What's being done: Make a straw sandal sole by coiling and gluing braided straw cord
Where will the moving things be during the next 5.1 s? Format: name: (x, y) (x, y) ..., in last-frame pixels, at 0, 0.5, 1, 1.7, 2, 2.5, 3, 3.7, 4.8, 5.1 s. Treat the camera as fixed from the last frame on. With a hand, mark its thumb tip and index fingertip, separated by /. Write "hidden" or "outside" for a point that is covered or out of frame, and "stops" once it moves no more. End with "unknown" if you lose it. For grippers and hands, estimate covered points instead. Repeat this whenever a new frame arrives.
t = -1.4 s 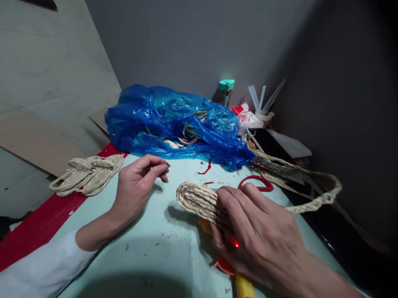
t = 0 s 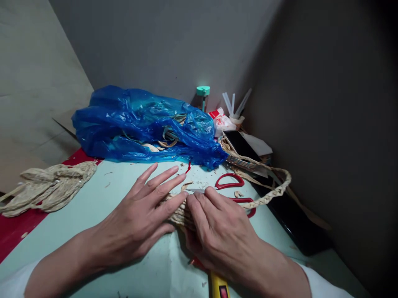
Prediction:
coiled straw sole with braided cord: (182, 214) (180, 218) (163, 198) (175, 226) (180, 251) (176, 221) (169, 198) (177, 197) (168, 210) (166, 195)
left hand: (174, 218)/(188, 198) (170, 216)/(184, 206) (152, 199)/(163, 180) (161, 226)/(174, 203) (165, 245)/(182, 220) (166, 223)/(174, 193) (162, 202)/(167, 178) (140, 167)/(136, 168) (177, 229)/(175, 187) (175, 203)/(176, 187)
right hand: (193, 220)/(191, 218) (178, 233)/(183, 214) (246, 163)/(234, 160) (244, 154)/(243, 145) (238, 148)/(235, 140) (224, 147)/(211, 127) (181, 211)/(184, 195) (205, 202)/(200, 198) (195, 211)/(193, 201) (181, 215)/(187, 202)

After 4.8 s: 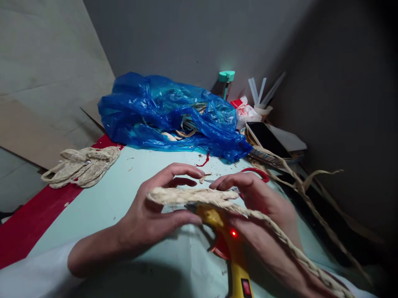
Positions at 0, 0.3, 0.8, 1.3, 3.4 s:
coiled straw sole with braided cord: (193, 197) (190, 182) (186, 181) (196, 219) (188, 186)
yellow hot glue gun: (231, 233) (231, 233) (231, 233) (231, 233) (249, 183)
left hand: (202, 217)/(201, 175) (202, 191)/(201, 175) (183, 172)/(184, 162) (190, 195)/(192, 171) (179, 175)/(175, 168)
right hand: (221, 202)/(220, 191) (207, 203)/(213, 192) (229, 183)/(226, 178) (246, 153)/(230, 178) (231, 191)/(228, 207)

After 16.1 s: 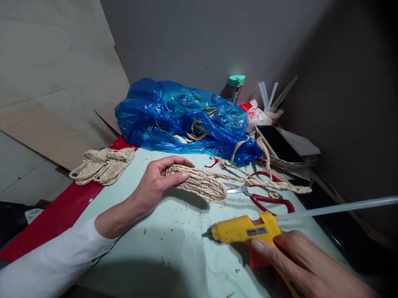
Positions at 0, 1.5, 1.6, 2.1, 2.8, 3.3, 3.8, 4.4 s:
coiled straw sole with braided cord: (197, 183) (206, 206) (204, 205) (205, 206) (206, 207) (205, 204) (207, 204) (221, 207)
yellow hot glue gun: (254, 233) (259, 244) stops
left hand: (191, 173)/(191, 166) (201, 194)/(206, 192) (201, 192)/(205, 192) (201, 192)/(204, 190) (200, 191)/(205, 191) (203, 192)/(207, 191) (209, 217)/(214, 188) (215, 211)/(232, 195)
right hand: (256, 243)/(268, 268) (239, 217)/(235, 222) (224, 223)/(231, 221) (240, 212)/(228, 209) (245, 214)/(231, 214) (219, 224)/(219, 208) (221, 218)/(223, 206) (225, 216)/(225, 204)

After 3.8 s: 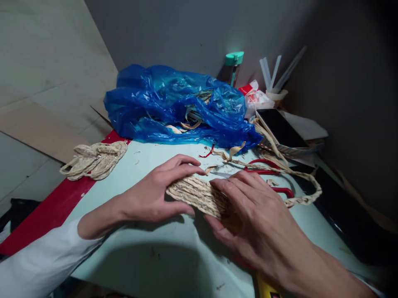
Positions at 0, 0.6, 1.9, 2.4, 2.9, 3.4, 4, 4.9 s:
coiled straw sole with braided cord: (197, 195) (213, 198) (236, 174) (246, 166) (212, 140) (222, 142) (266, 183) (265, 186)
left hand: (199, 209)/(206, 179) (206, 202)/(223, 185) (224, 182)/(240, 161) (235, 175)/(255, 152) (215, 151)/(219, 128) (221, 148)/(234, 119) (236, 185)/(265, 165) (232, 186)/(277, 150)
right hand: (212, 210)/(214, 197) (217, 207)/(217, 195) (236, 184)/(244, 159) (241, 180)/(266, 140) (289, 159)/(291, 156) (298, 140)/(274, 132) (327, 68)/(325, 92) (223, 114)/(236, 146)

